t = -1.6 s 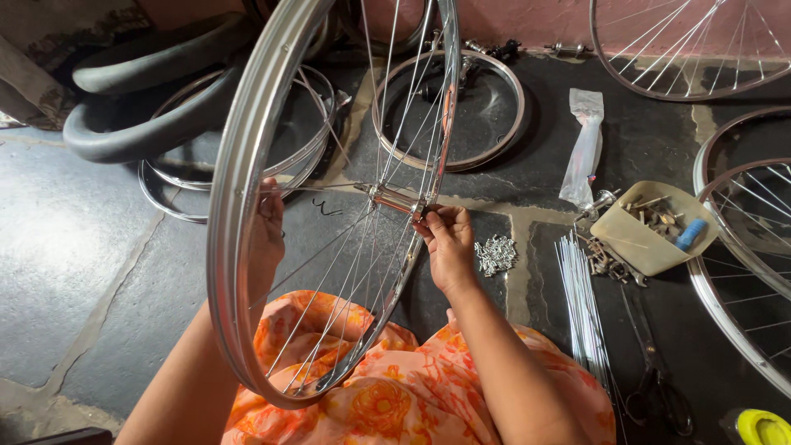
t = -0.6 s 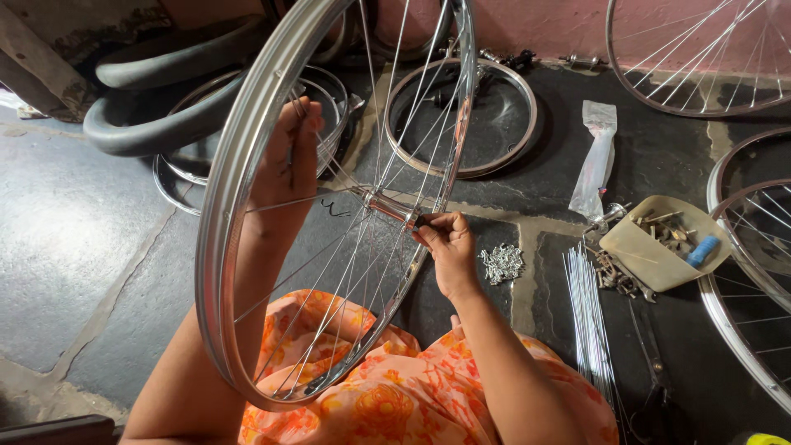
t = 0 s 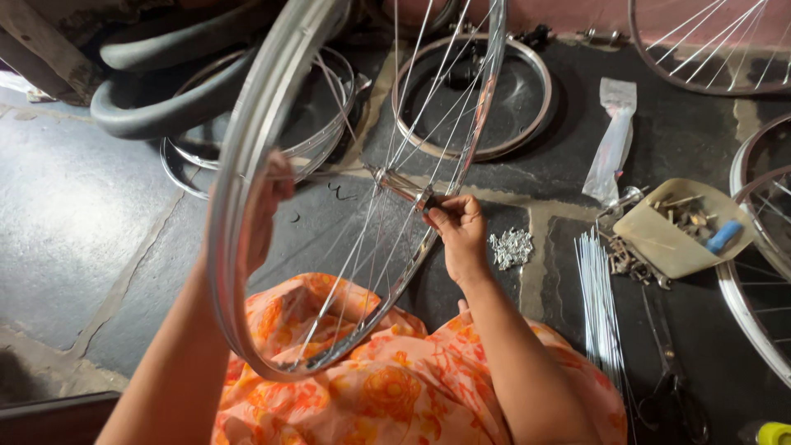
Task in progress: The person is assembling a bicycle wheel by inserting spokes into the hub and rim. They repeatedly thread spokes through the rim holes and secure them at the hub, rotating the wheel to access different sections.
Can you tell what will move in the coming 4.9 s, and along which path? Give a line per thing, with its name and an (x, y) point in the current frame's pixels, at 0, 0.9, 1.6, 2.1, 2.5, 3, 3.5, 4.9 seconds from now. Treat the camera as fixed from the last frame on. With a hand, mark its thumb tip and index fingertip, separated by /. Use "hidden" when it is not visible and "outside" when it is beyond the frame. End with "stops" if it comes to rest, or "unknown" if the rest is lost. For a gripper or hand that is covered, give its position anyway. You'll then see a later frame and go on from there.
partly laced bicycle wheel: (358, 167) (276, 168) (333, 178) (415, 176) (398, 192) (399, 197) (381, 200) (372, 202)
small spoke nipple: hidden hidden (452, 318) (411, 400) hidden hidden hidden (429, 284)
left hand: (264, 184)/(281, 167) (203, 302)/(221, 248) (250, 274)/(282, 218) (445, 272)/(440, 243) (435, 262)/(443, 251) (447, 287)/(450, 286) (433, 260)/(442, 262) (449, 257)/(457, 255)
right hand: (433, 212)/(444, 207) (490, 246)/(488, 237) (519, 212)/(518, 210) (420, 380)/(419, 367) (402, 382)/(402, 371) (423, 387)/(424, 376) (493, 362)/(483, 348) (437, 296)/(424, 291)

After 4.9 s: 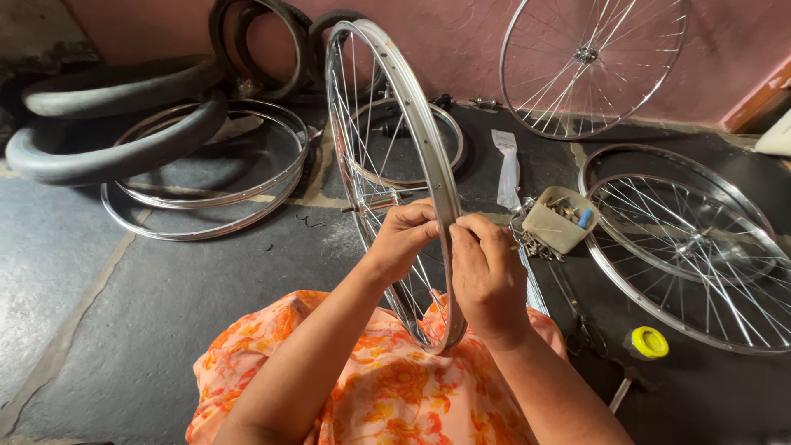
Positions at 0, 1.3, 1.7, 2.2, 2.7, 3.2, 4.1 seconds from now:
left hand: (443, 227)/(447, 226) (434, 235)/(443, 226) (431, 235)/(440, 226) (432, 232)/(442, 230) (436, 228)/(447, 226) (435, 230)/(445, 231) (419, 201)/(422, 188)
right hand: (455, 234)/(453, 225) (443, 321)/(463, 286) (436, 322)/(460, 288) stops

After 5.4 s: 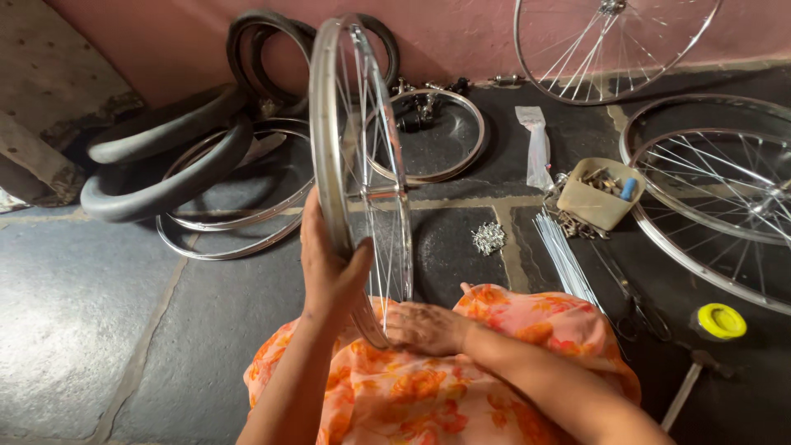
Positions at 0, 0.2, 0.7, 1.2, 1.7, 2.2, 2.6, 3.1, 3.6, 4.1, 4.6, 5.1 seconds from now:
partly laced bicycle wheel: (362, 183) (367, 184) (361, 176) (353, 174) (340, 164) (337, 166) (334, 168) (338, 169) (345, 167) (350, 164) (371, 177) (365, 185)
thin steel spoke: hidden hidden (563, 272) (577, 216) (475, 173) (427, 175) (415, 202) (412, 200) (410, 198) (411, 200) (403, 196) (374, 195)
left hand: (362, 244)/(320, 186) (363, 266)/(326, 207) (340, 282)/(320, 230) (300, 268)/(292, 207) (260, 245)/(258, 182) (252, 247)/(246, 188) (253, 249)/(244, 187) (255, 251)/(247, 189) (258, 250)/(253, 187) (271, 258)/(265, 195) (320, 269)/(305, 211) (346, 178)/(351, 174)
right hand: (401, 343)/(392, 332) (467, 283)/(463, 267) (572, 291)/(583, 293) (583, 247)/(581, 241) (514, 189)/(503, 188) (468, 206)/(454, 194) (459, 216)/(441, 209) (474, 212)/(457, 208) (472, 209)/(460, 205) (451, 200)/(454, 201) (420, 199)/(425, 198) (417, 197)/(419, 192)

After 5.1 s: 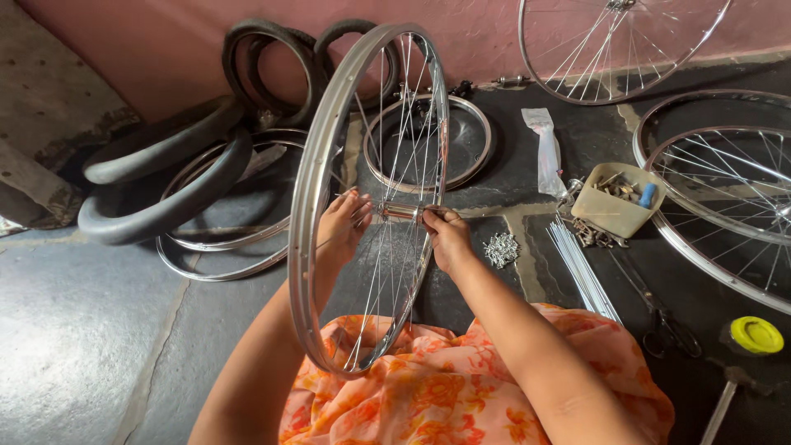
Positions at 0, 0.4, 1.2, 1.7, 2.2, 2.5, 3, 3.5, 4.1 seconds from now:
partly laced bicycle wheel: (371, 200) (371, 202) (365, 201) (366, 199) (361, 201) (360, 202) (342, 189) (350, 192) (402, 193)
thin steel spoke: (381, 210) (314, 200) (344, 180) hidden hidden hidden hidden hidden hidden
left hand: (351, 194)/(356, 190) (271, 190)/(275, 185) (322, 178)/(324, 166) (260, 214)/(293, 179) (336, 315)/(323, 270) (334, 327)/(338, 299) (330, 332)/(330, 287) (337, 340)/(344, 293) (421, 273)/(417, 264)
right hand: (426, 211)/(427, 205) (423, 213)/(426, 208) (418, 208)/(420, 201) (412, 205)/(404, 201) (398, 219)/(391, 214) (463, 224)/(455, 207) (499, 271)/(497, 269) (494, 267)/(498, 270) (469, 326)/(466, 325)

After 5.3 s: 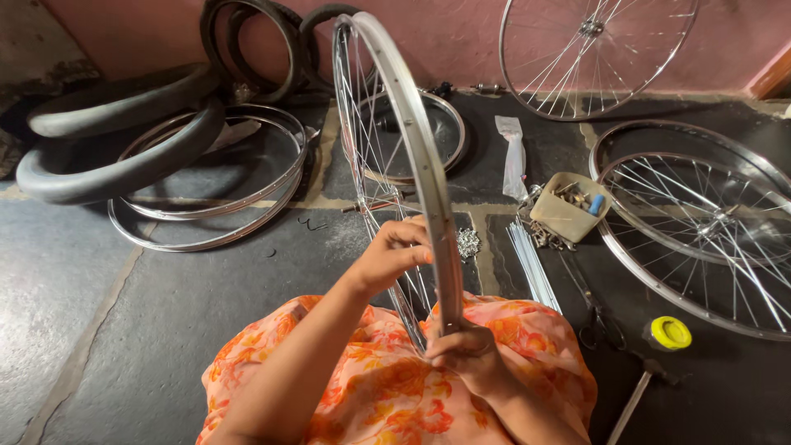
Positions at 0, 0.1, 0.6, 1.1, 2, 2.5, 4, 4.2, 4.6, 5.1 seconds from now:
partly laced bicycle wheel: (398, 185) (402, 185) (382, 187) (379, 189) (378, 186) (374, 189) (372, 191) (373, 189) (371, 190) (377, 187)
small spoke nipple: hidden hidden (499, 287) (438, 257) (446, 255) (435, 261) hidden hidden hidden hidden
right hand: (434, 365)/(430, 357) (440, 368)/(437, 360) (502, 294)/(502, 285) (439, 270)/(435, 254) (449, 263)/(447, 252) (441, 280)/(434, 261) (433, 329)/(451, 299) (436, 328)/(454, 298) (437, 328)/(452, 301) (440, 328)/(459, 298)

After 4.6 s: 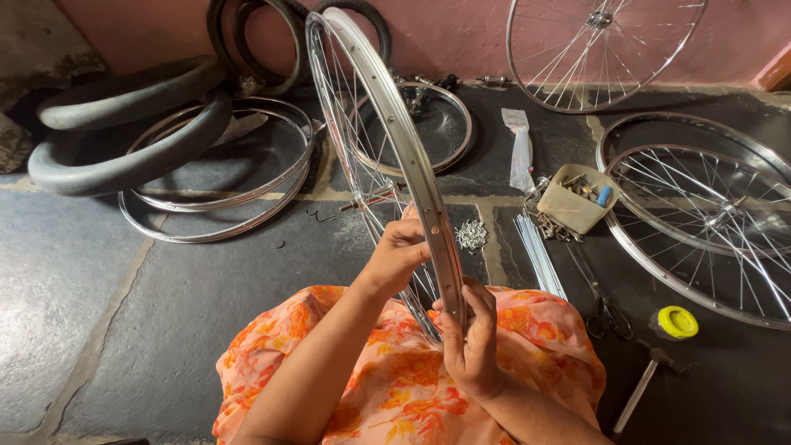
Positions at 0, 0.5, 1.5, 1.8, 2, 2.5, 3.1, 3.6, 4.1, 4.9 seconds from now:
partly laced bicycle wheel: (384, 179) (390, 177) (363, 167) (349, 172) (351, 168) (353, 171) (353, 167) (342, 151) (339, 151) (335, 155)
thin steel spoke: hidden hidden hidden hidden hidden hidden (536, 264) (569, 247) (501, 186) (412, 193)
left hand: (438, 251)/(443, 244) (442, 245)/(448, 243) (375, 242)/(332, 181) (349, 231)/(314, 168) (353, 237)/(318, 177) (316, 294)/(307, 230) (297, 282)/(297, 215) (258, 232)/(259, 169) (246, 227)/(252, 164) (229, 232)/(233, 167)
right hand: (449, 315)/(465, 288) (452, 315)/(471, 286) (361, 350)/(353, 326) (365, 343)/(358, 340) (371, 316)/(348, 316) (508, 267)/(509, 253) (536, 288)/(548, 291) (565, 248)/(575, 235) (508, 189)/(501, 185) (451, 203)/(441, 200)

